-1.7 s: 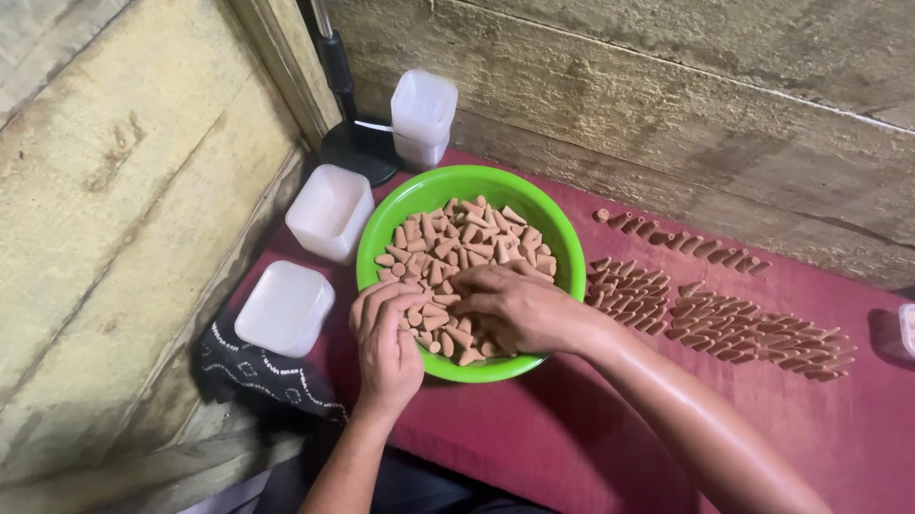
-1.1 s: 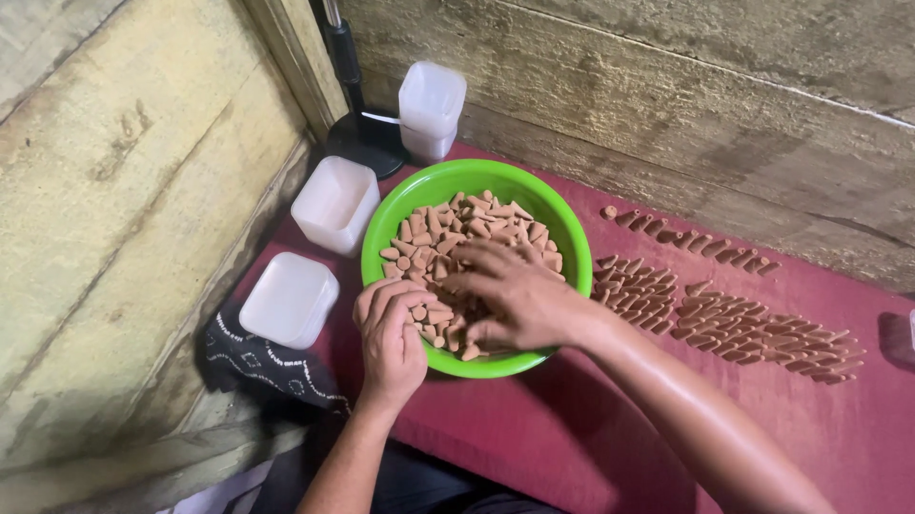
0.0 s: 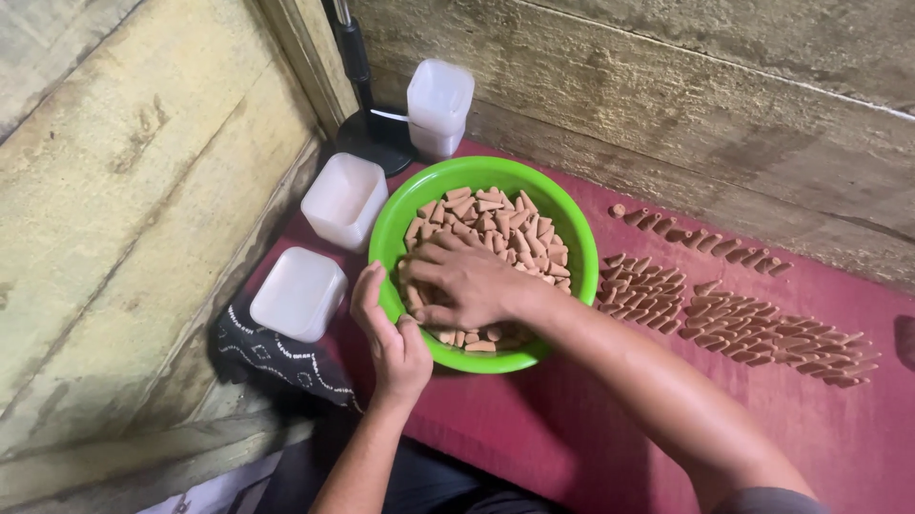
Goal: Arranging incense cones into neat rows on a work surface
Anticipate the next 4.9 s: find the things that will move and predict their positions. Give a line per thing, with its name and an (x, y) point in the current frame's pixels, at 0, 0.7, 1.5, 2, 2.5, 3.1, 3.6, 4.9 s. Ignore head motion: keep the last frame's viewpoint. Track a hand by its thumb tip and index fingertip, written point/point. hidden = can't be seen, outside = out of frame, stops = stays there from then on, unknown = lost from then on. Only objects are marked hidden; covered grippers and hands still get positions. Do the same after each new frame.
left hand: (398, 320)/(379, 271) (402, 319)/(409, 277) (401, 317)/(408, 284) (402, 317)/(408, 285) (405, 315)/(411, 286) (404, 318)/(424, 306) stops
right hand: (419, 323)/(415, 284) (476, 247)/(467, 199) (455, 294)/(455, 264) (434, 292)/(416, 271) (448, 290)/(446, 262) (469, 233)/(457, 214) (504, 319)/(500, 309) (499, 269)/(512, 258)

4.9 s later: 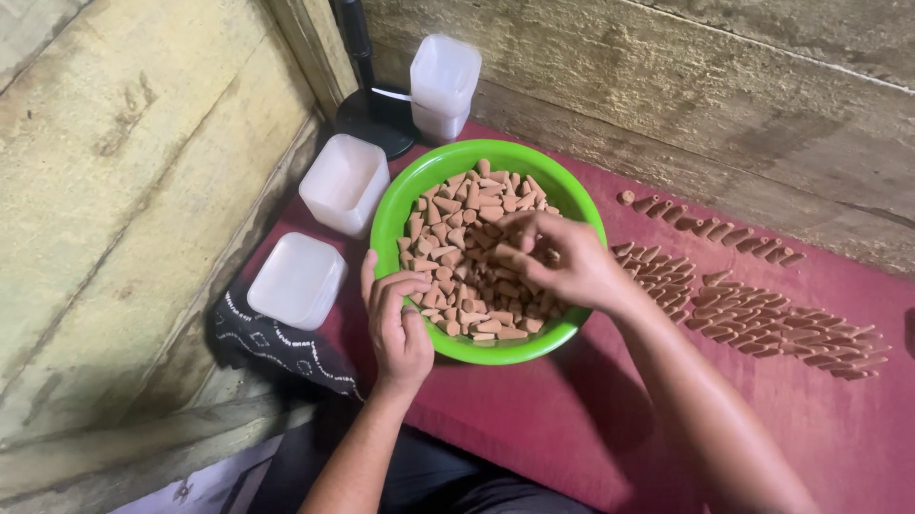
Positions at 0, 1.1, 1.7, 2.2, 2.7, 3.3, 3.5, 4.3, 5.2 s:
left hand: (408, 305)/(429, 294) (497, 308)/(488, 280) (477, 255)/(483, 242) (545, 312)/(568, 278) (477, 293)/(473, 292) (526, 248)/(542, 219) (525, 289)/(540, 266) (497, 226)/(500, 195) (530, 335)/(547, 281)
right hand: (507, 259)/(520, 247) (561, 213)/(558, 192) (560, 216)/(560, 195) (579, 208)/(579, 178) (581, 210)/(577, 184) (587, 207)/(586, 178) (587, 210)/(588, 179) (583, 209)/(578, 183) (580, 212)/(578, 184)

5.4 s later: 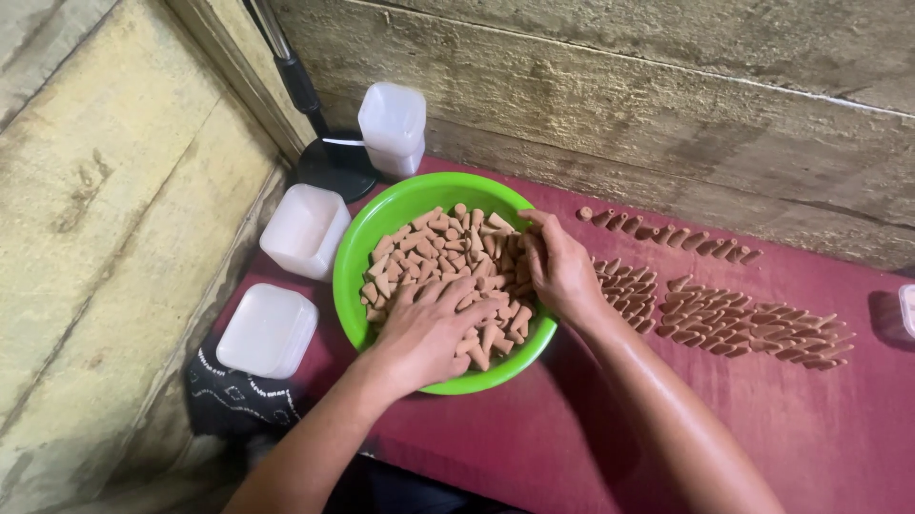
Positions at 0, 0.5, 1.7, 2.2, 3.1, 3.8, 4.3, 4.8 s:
brown incense cone: hidden hidden hidden hidden hidden (649, 413) (776, 452) (790, 374)
brown incense cone: hidden hidden hidden hidden (426, 297) (564, 406) (694, 419) hidden
left hand: (465, 356)/(498, 304) (438, 263)/(456, 222) (429, 292)/(434, 296) (454, 325)/(445, 323) (426, 300)/(427, 276) (569, 415)/(575, 400) (694, 425)/(700, 422) (771, 370)/(772, 363)
right hand: (527, 243)/(521, 215) (521, 246)/(510, 218) (515, 247)/(505, 221) (516, 248)/(506, 223) (510, 256)/(506, 240) (649, 421)/(644, 409) (776, 457)/(767, 450) (792, 381)/(798, 370)

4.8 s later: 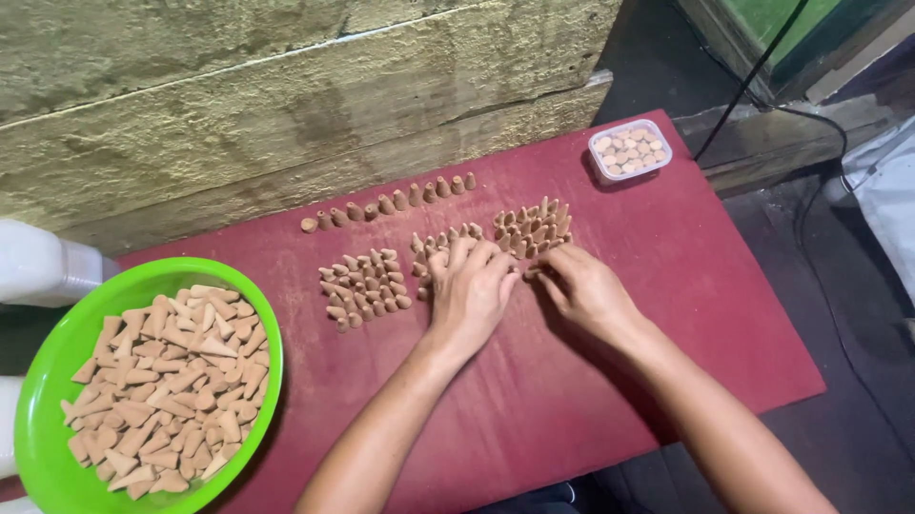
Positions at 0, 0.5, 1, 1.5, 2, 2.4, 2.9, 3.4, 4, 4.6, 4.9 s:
brown incense cone: (532, 273) (526, 262) (521, 261) (521, 261) (512, 268) stops
left hand: (515, 278)/(512, 272) (515, 273)/(507, 269) (513, 276)/(505, 266) (509, 273)/(499, 267) (502, 272)/(493, 271) (500, 272)/(492, 272) (500, 271)/(492, 272) (493, 277)/(482, 282) (346, 439)/(338, 440) outside (79, 466)/(67, 430)
right hand: (537, 277)/(535, 265) (527, 264)/(529, 262) (526, 261)/(530, 260) (530, 260)/(535, 258) (526, 264)/(532, 263) (527, 264)/(535, 261) (523, 263)/(529, 257) (532, 262)/(537, 255) (407, 359)/(416, 353) (216, 315)/(189, 306) (199, 307)/(179, 292)

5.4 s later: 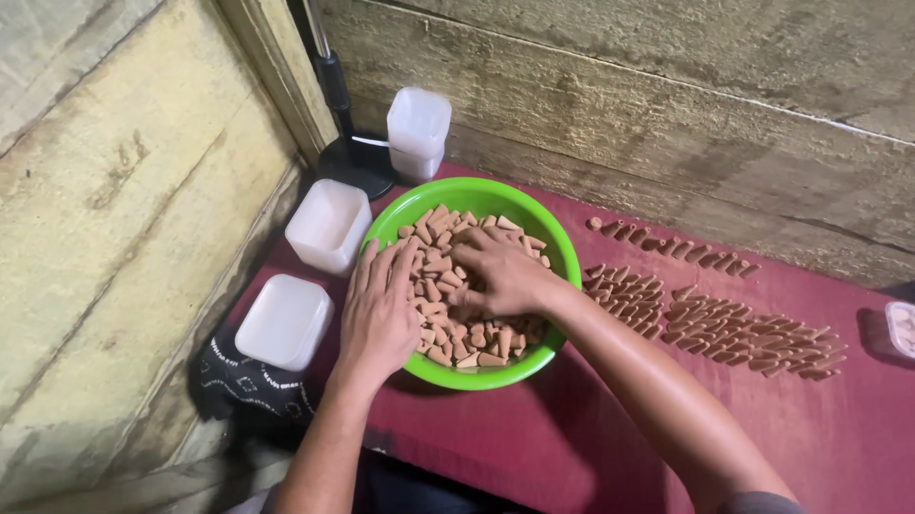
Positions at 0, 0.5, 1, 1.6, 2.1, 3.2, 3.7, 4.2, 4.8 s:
left hand: (404, 307)/(413, 244) (413, 306)/(422, 256) (485, 269)/(471, 235) (527, 361)/(532, 295) (457, 273)/(458, 249) (397, 233)/(410, 221) (397, 234)/(412, 217) (415, 234)/(419, 223) (502, 346)/(495, 275)
right hand: (450, 302)/(452, 267) (538, 279)/(526, 288) (520, 249)/(528, 206) (532, 252)/(537, 207) (529, 252)/(527, 204) (483, 263)/(480, 233) (430, 297)/(417, 272) (464, 258)/(463, 247) (509, 226)/(506, 222)

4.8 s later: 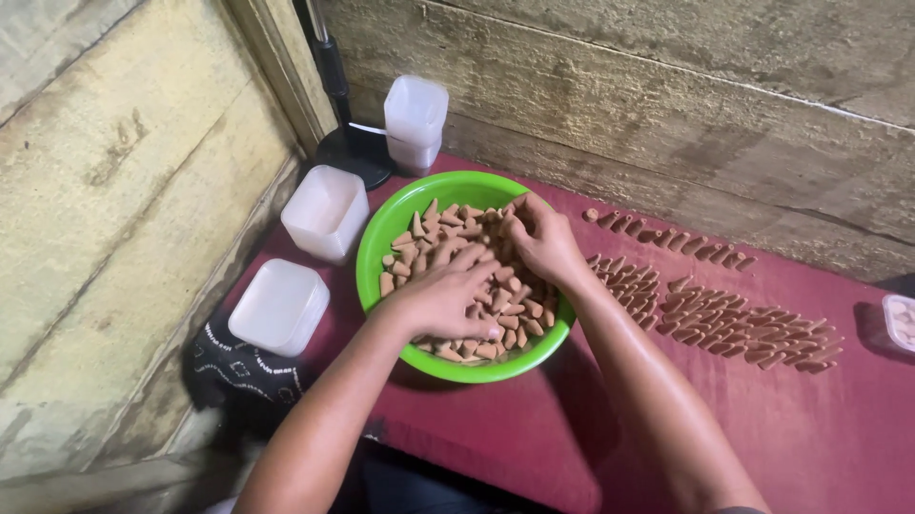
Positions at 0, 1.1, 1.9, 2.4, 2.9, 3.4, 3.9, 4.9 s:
brown incense cone: (510, 211) (515, 212) (518, 209) (521, 210) (538, 201) (536, 205) (534, 208) (629, 369)
brown incense cone: hidden hidden hidden hidden hidden (460, 295) (420, 253) (534, 346)
left hand: (501, 335)/(495, 265) (505, 356)/(488, 268) (455, 247)/(473, 229) (508, 306)/(493, 271) (520, 337)/(514, 306) (446, 303)/(456, 301) (416, 272)/(420, 264) (526, 342)/(534, 335)
right hand: (509, 217)/(506, 214) (514, 218)/(510, 214) (518, 215)/(513, 211) (520, 215)/(515, 211) (539, 204)/(536, 199) (535, 211)/(531, 205) (532, 212)/(532, 207) (637, 369)/(629, 360)

